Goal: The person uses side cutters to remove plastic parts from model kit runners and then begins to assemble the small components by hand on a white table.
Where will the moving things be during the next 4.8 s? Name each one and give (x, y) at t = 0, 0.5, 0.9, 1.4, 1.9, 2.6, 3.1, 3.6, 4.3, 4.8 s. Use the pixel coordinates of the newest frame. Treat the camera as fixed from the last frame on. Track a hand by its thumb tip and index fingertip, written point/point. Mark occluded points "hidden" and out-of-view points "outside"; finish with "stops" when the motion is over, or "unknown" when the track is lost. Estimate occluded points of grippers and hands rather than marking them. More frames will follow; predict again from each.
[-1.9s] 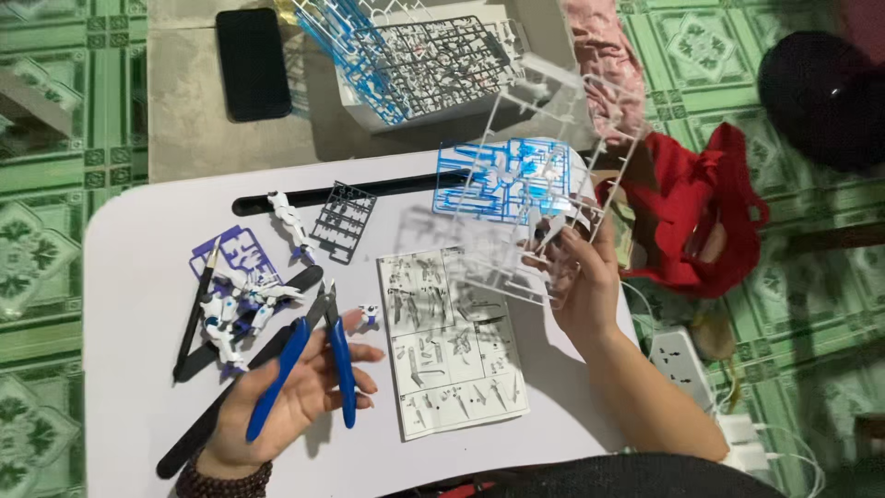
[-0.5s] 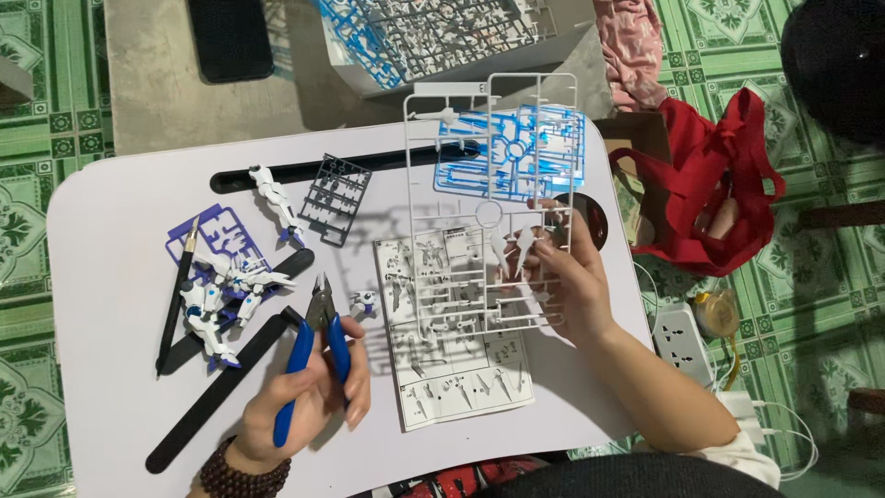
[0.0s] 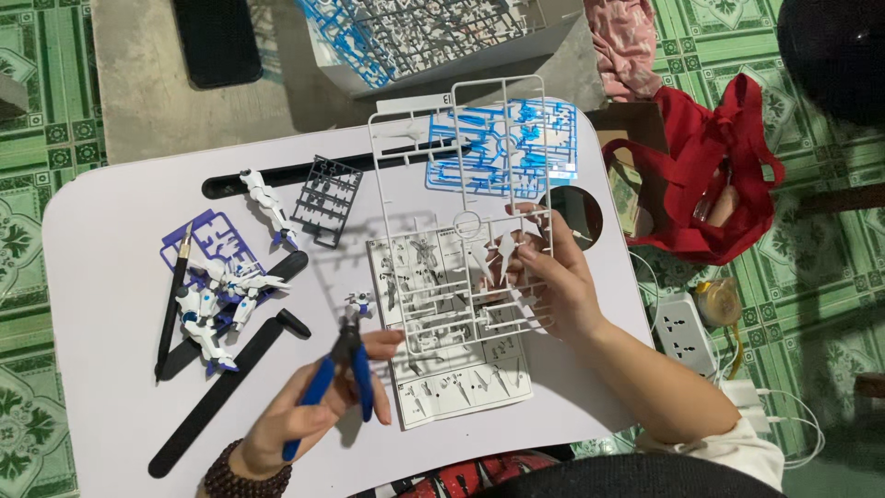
white plastic runner frame: (463, 219) (462, 220) (459, 222) (459, 225) (454, 226) (452, 229) (454, 230) (453, 230) (433, 339) (451, 325)
blue-handled side cutters: (342, 368) (359, 374) (360, 373) (360, 375) (362, 376) (361, 377) (361, 378) (354, 377) (273, 358) (269, 360)
left hand: (334, 402)/(389, 353) (342, 409)/(397, 351) (342, 412)/(400, 355) (345, 415)/(400, 359) (344, 419)/(400, 362) (345, 419)/(398, 365) (345, 416)/(401, 363) (343, 414)/(394, 354) (274, 399)/(321, 333) (267, 407)/(313, 327)
right hand: (525, 251)/(525, 216) (523, 252)/(519, 218) (523, 254)/(516, 216) (522, 257)/(514, 218) (520, 259)/(515, 220) (518, 261)/(512, 222) (518, 262)/(513, 224) (519, 260)/(510, 220) (489, 319)/(447, 287) (568, 223)/(491, 220)

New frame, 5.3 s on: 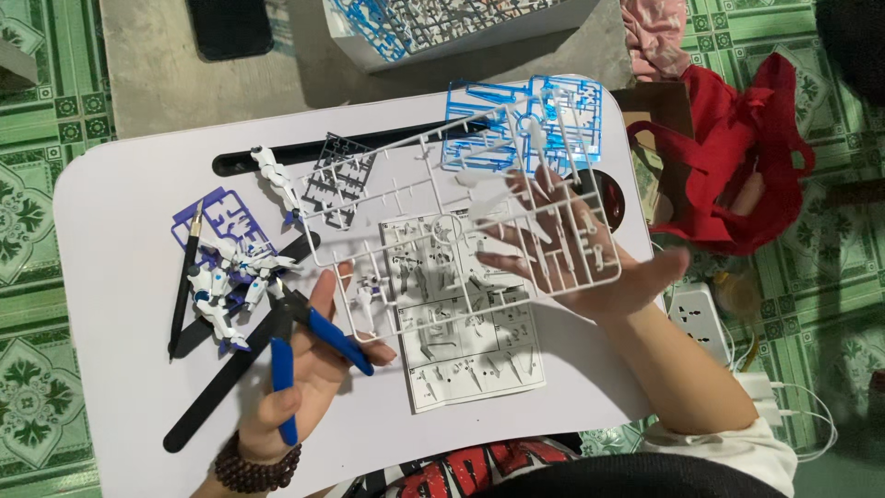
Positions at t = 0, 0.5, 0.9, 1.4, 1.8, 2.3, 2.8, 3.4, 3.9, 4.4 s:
white plastic runner frame: (459, 219) (471, 226) (516, 189) (577, 153) (593, 143) (561, 165) (511, 206) (510, 211) (509, 207) (511, 198)
blue-handled side cutters: (301, 339) (347, 359) (312, 335) (340, 339) (346, 323) (375, 342) (386, 343) (387, 344) (389, 344) (381, 348)
left hand: (304, 385)/(331, 277) (356, 397)/(364, 293) (321, 371)/(370, 308) (327, 366)/(396, 318) (303, 344)/(392, 318) (363, 367)/(416, 326) (364, 362)/(426, 332) (378, 365)/(424, 332) (380, 367)/(423, 336) (372, 371)/(414, 332)
right hand: (681, 258)/(540, 169) (514, 291)/(507, 220) (533, 270)/(541, 181) (569, 230)/(596, 156) (583, 213)/(607, 150) (539, 240)/(564, 166) (505, 280)/(495, 251) (503, 283)/(491, 251) (503, 281)/(495, 240) (514, 272)/(526, 198)

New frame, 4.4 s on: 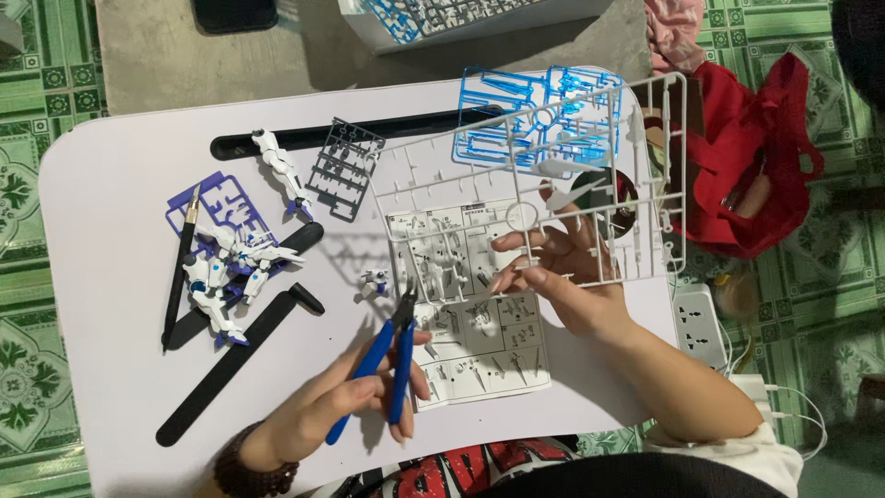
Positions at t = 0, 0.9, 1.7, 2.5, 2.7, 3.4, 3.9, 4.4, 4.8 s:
white plastic runner frame: (532, 196) (535, 201) (541, 191) (539, 195) (576, 193) (603, 200) (597, 206) stops
blue-handled side cutters: (391, 349) (424, 312) (425, 289) (388, 349) (399, 366) (425, 361) stops
small pointed white plastic part: hidden (469, 281) hidden (459, 298) hidden hidden hidden hidden hidden
left hand: (384, 374)/(425, 332) (416, 328)/(409, 302) (411, 318)/(395, 286) (386, 406)/(378, 316) (402, 395)/(427, 384) (409, 355)/(457, 386) (414, 357)/(461, 379) (411, 359)/(462, 383) (400, 357)/(453, 383)
right hand: (532, 274)/(548, 197) (535, 283)/(549, 209) (541, 274)/(564, 202) (548, 275)/(575, 208) (568, 272)/(614, 206) (580, 279)/(589, 238) (575, 283)/(561, 257) (577, 285)/(657, 239) (578, 285)/(652, 233)

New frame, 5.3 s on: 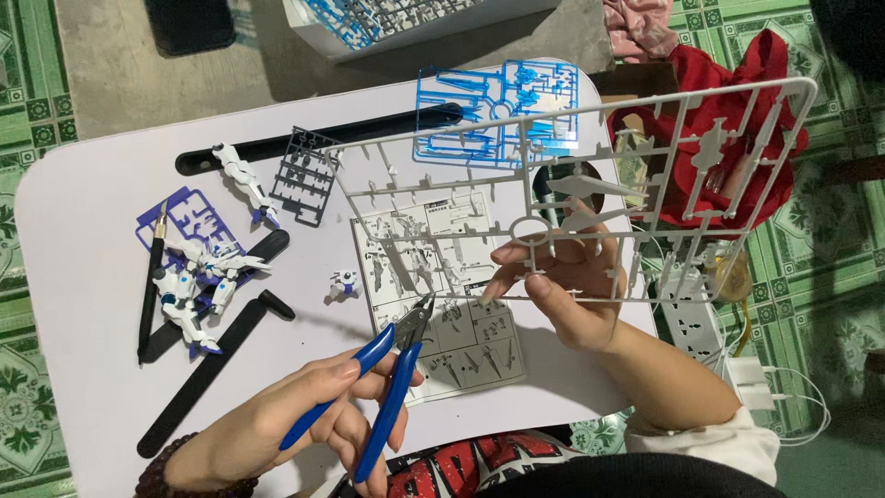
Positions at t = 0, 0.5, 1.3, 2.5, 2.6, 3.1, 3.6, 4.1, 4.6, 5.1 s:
white plastic runner frame: (553, 203) (551, 207) (528, 184) (478, 239) stops
black smartphone: (191, 25) (191, 25) (191, 25) (191, 25) outside outside (394, 322) (470, 315) (503, 318) (545, 350)
left hand: (360, 357)/(422, 374) (364, 359)/(416, 383) (363, 360)/(412, 376) (217, 50)/(139, 5) (230, 13)/outside outside/(158, 10) (404, 377)/(377, 273) (452, 402)/(434, 291) (466, 405)/(442, 275) (490, 432)/(478, 302)
right hand: (534, 279)/(589, 213) (535, 282)/(575, 220) (512, 261)/(511, 234) (545, 325)/(548, 343) (552, 335)/(554, 354) (575, 342)/(578, 362) (444, 381)/(491, 224) (522, 317)/(529, 247) (516, 379)/(547, 253) (547, 427)/(599, 298)

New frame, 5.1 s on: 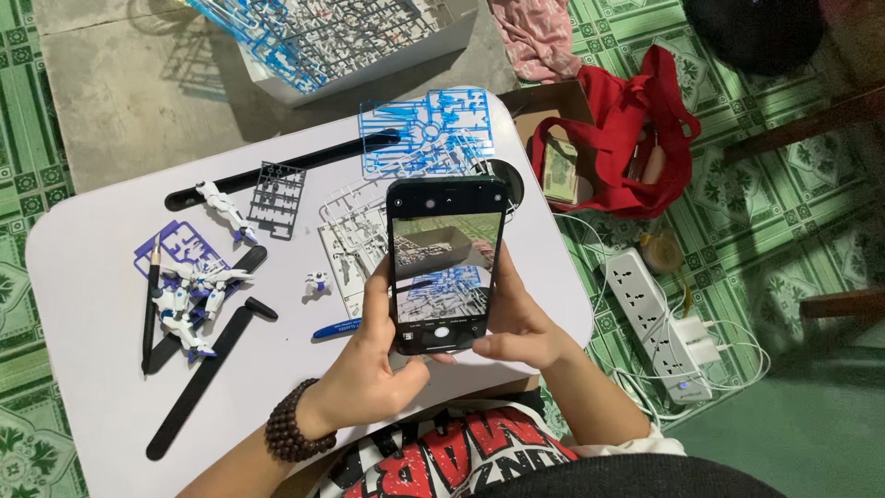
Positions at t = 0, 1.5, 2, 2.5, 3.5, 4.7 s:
black smartphone: (444, 266) hidden hidden hidden (633, 235) (558, 251)

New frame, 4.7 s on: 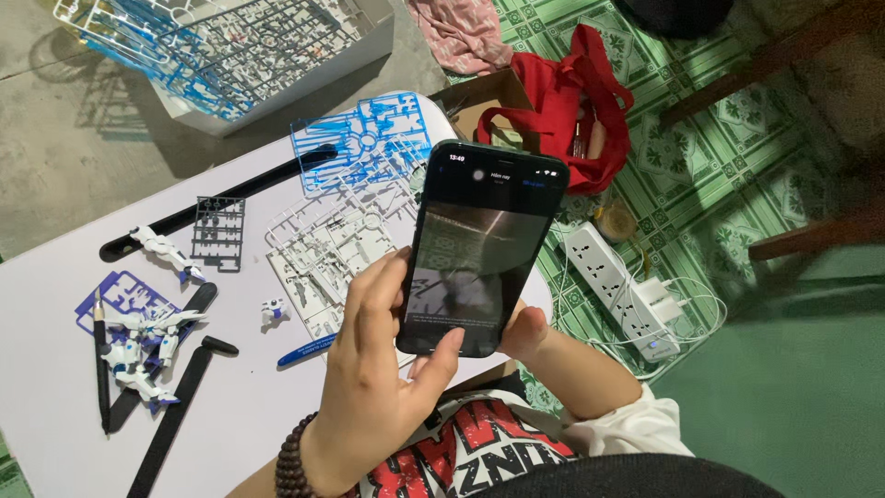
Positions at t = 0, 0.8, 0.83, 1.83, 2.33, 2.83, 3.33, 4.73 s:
blue-handled side cutters: (306, 351) (306, 351) (306, 351) (306, 351) (306, 351) (306, 351) (306, 351) (328, 344)
black smartphone: (478, 249) (464, 252) (463, 252) (502, 217) (580, 156) (534, 162) (502, 142) (459, 153)
left hand: (453, 333)/(404, 261) (412, 331)/(391, 270) (411, 329)/(390, 271) (379, 350)/(352, 270) (110, 486)/(76, 430) unknown
right hand: (509, 283)/(435, 245) (504, 327)/(411, 277) (504, 327)/(410, 279) (554, 247)/(443, 234) (621, 145)/(564, 139) (537, 147)/(535, 157) (502, 162)/(512, 145) (379, 319)/(379, 312)

